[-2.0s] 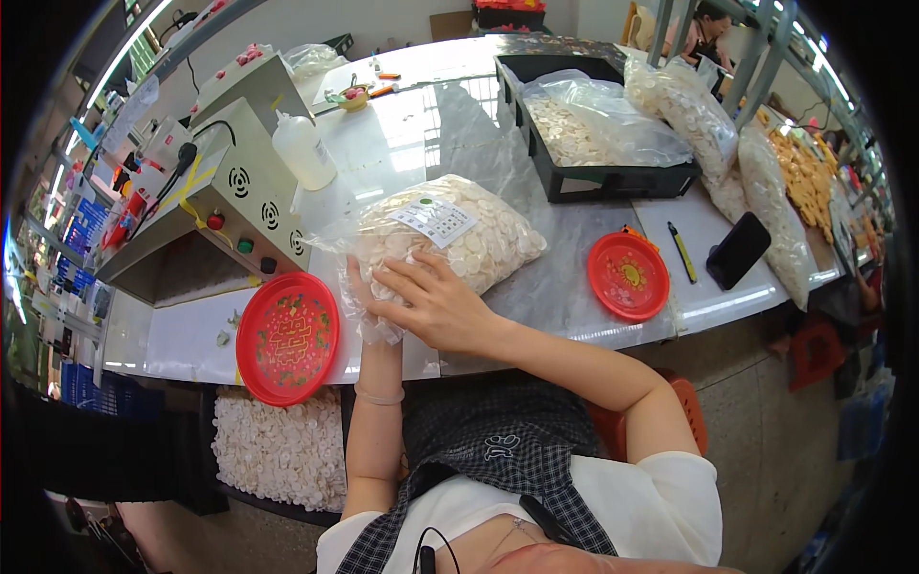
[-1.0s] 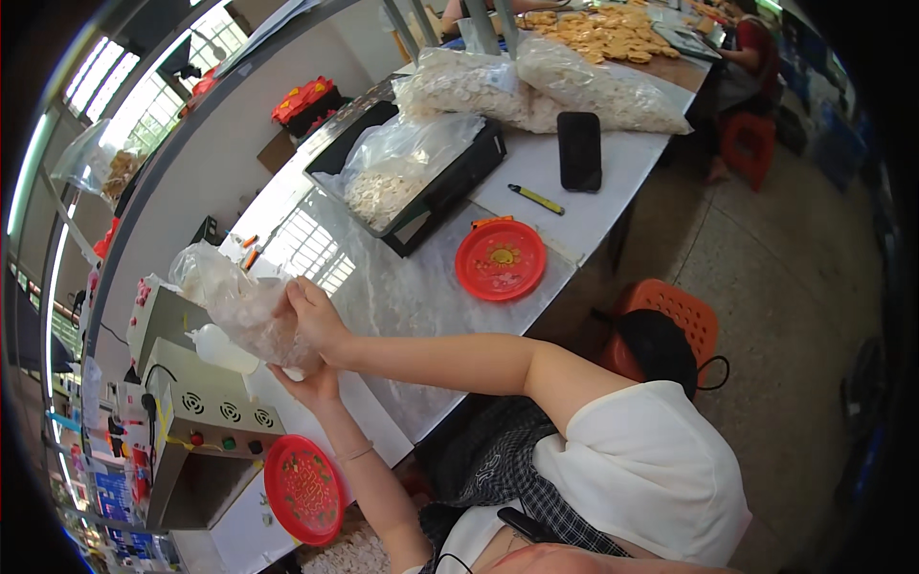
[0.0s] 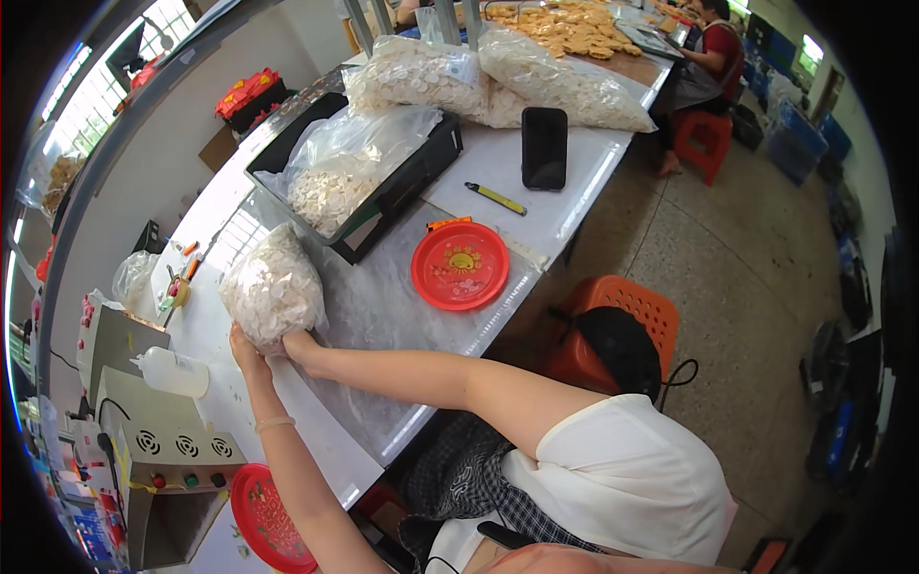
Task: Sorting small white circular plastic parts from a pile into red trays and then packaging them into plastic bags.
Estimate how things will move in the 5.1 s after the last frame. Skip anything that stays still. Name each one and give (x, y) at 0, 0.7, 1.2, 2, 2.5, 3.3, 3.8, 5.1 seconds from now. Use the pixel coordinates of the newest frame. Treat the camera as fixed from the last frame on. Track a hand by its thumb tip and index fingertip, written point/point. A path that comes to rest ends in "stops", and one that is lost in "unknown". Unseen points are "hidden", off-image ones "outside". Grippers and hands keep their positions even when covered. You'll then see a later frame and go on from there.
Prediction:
clear plastic bag of white discs: (273, 290) (269, 341) (269, 341) (259, 329) (268, 312) (264, 334) (266, 330) (271, 308)
heap of loose white discs: hidden hidden hidden hidden (353, 342) (338, 369) (345, 364) (328, 359)
left hand: (228, 328)/(231, 326) (327, 409)/(306, 401) (348, 421)/(289, 421) (359, 370)/(307, 354) (366, 366)/(296, 356) (350, 382)/(269, 391) (344, 362)/(271, 359) (466, 474)/(453, 463)
right hand: (267, 331)/(261, 331) (364, 397)/(342, 383) (336, 398)/(303, 376) (298, 366)/(288, 346) (254, 332)/(249, 297) (345, 338)/(321, 312) (325, 323)/(307, 294) (462, 453)/(476, 441)

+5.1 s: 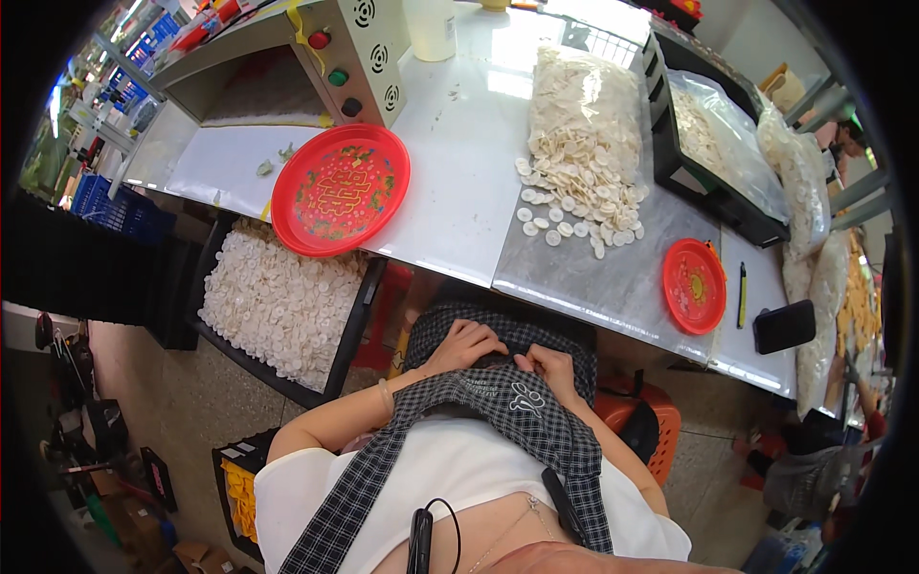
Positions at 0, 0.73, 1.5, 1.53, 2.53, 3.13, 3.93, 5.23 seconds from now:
left hand: (493, 368)/(501, 352) (488, 389)/(508, 354) (494, 384)/(507, 350) (494, 383)/(507, 349) stops

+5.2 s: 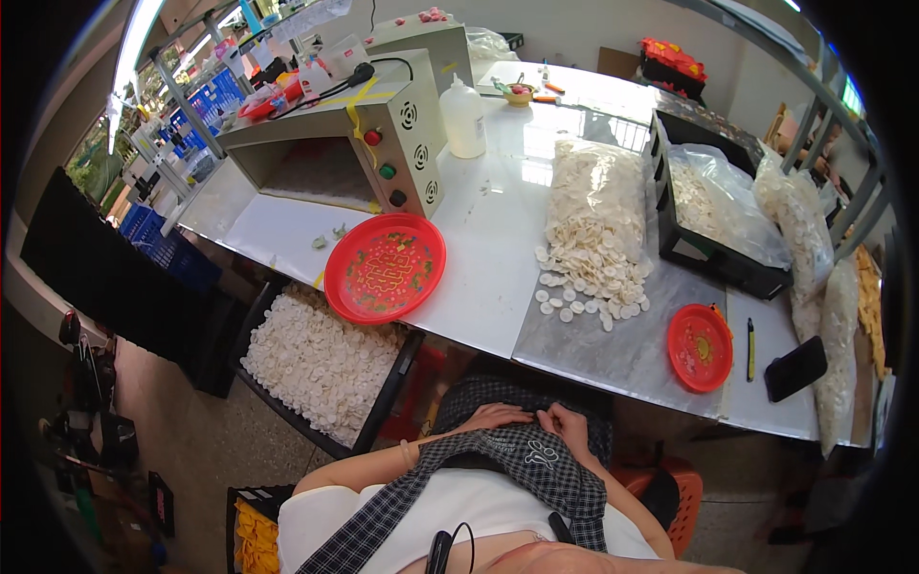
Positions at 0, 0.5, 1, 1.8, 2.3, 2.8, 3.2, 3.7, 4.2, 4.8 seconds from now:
left hand: (513, 443)/(530, 418) (493, 445)/(511, 430) (479, 445)/(497, 433) (491, 451)/(510, 433) (490, 450)/(508, 428) (496, 441)/(512, 424) (500, 438)/(516, 424) (490, 447)/(509, 434) (459, 462)/(482, 443) unknown

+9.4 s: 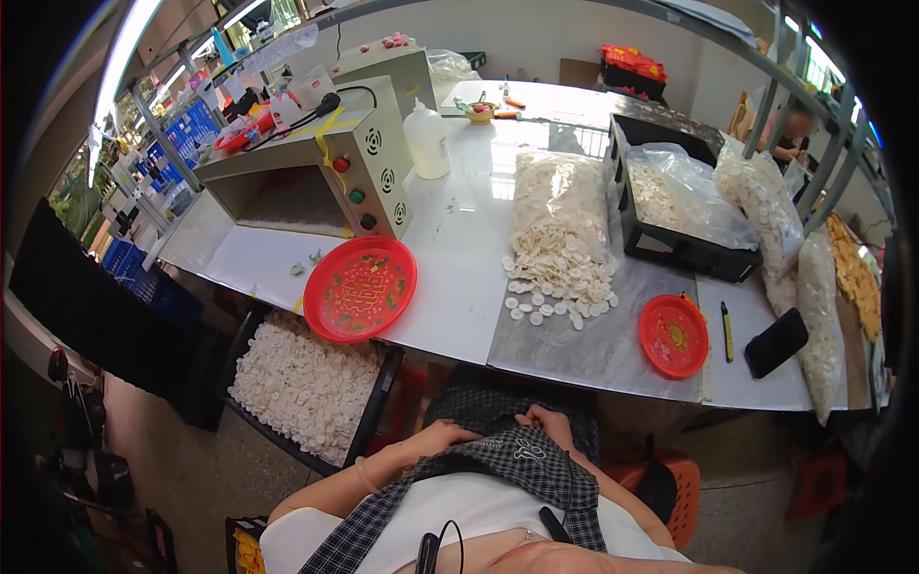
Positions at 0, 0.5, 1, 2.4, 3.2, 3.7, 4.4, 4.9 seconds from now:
large red patterned tray: (360, 290) (360, 289) (390, 296) (452, 278) stops
left hand: (469, 453)/(483, 438) (391, 326)/(387, 306) (422, 339)/(423, 320) (565, 477)/(586, 482) (566, 468)/(592, 466) (564, 446)/(580, 443) (557, 417)/(569, 417) (517, 336)/(512, 310)
right hand: (517, 418)/(528, 426) (518, 420)/(528, 429) (529, 428)/(543, 428) (631, 360)/(633, 351) (606, 434)/(601, 429) (777, 491)/(760, 521) (618, 475)/(619, 471) (583, 342)/(591, 335)

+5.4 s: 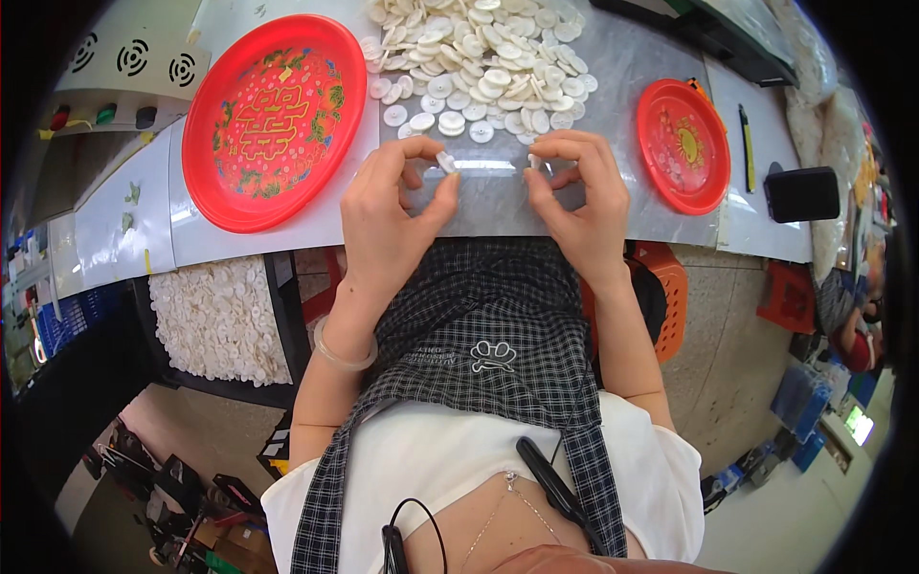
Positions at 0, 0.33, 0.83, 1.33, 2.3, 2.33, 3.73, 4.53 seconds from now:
small white plastic disc: (447, 162) (452, 185) (460, 192) (462, 194) hidden hidden (425, 208) (424, 210)
small white plastic disc: (536, 162) (505, 173) (497, 184) (496, 183) hidden hidden (428, 186) (427, 187)
left hand: (450, 183)/(431, 155) (460, 205)/(454, 170) (464, 214)/(467, 164) (459, 211)/(470, 166) (419, 138)/(405, 120) (419, 137)/(407, 117) (468, 204)/(454, 166) (457, 203)/(452, 165)
right hand: (537, 171)/(541, 148) (508, 191)/(508, 155) (498, 205)/(509, 148) (495, 205)/(515, 137) (483, 161)/(487, 142) (482, 167)/(486, 147) (523, 170)/(503, 138) (527, 170)/(509, 137)

